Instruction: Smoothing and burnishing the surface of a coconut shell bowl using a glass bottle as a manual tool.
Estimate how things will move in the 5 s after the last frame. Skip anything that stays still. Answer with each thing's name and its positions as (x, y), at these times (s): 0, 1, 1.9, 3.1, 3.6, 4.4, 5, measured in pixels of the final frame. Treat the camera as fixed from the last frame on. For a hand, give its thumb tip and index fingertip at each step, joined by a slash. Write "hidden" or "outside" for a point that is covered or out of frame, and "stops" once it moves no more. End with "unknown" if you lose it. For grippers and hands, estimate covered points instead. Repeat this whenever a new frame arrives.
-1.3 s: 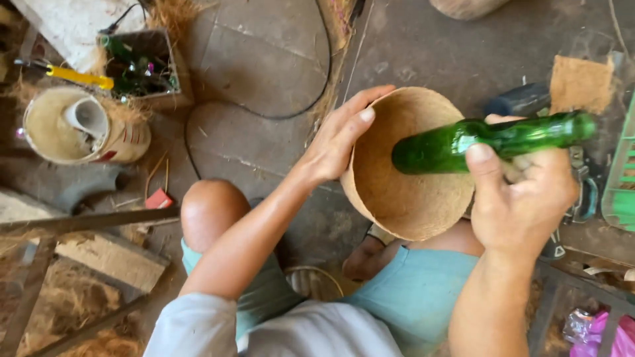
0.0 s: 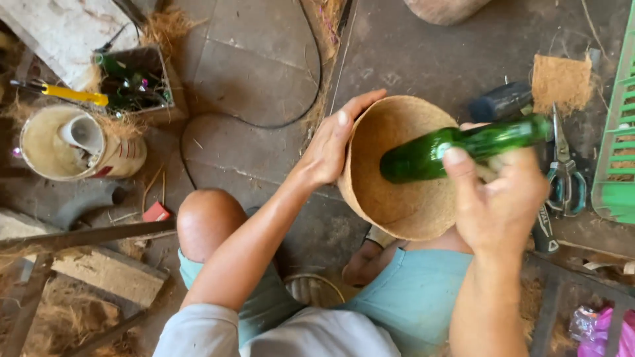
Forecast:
brown coconut fiber bowl: (405, 168) (388, 177) (388, 180) (407, 194) (359, 164) (358, 146) (358, 117)
green glass bottle: (461, 150) (414, 122) (420, 139) (480, 177) (535, 217) (462, 149) (510, 150)
left hand: (344, 111)/(381, 89) (364, 103)/(400, 101) (354, 114)/(394, 107) (374, 158)/(378, 119) (369, 85)/(395, 107) (349, 244)/(272, 178) (334, 191)/(281, 102)
right hand: (457, 143)/(478, 125) (410, 125)/(435, 108) (399, 144)/(431, 119) (475, 177)/(496, 152) (556, 230)/(560, 187) (478, 161)/(487, 121) (527, 167)/(539, 120)

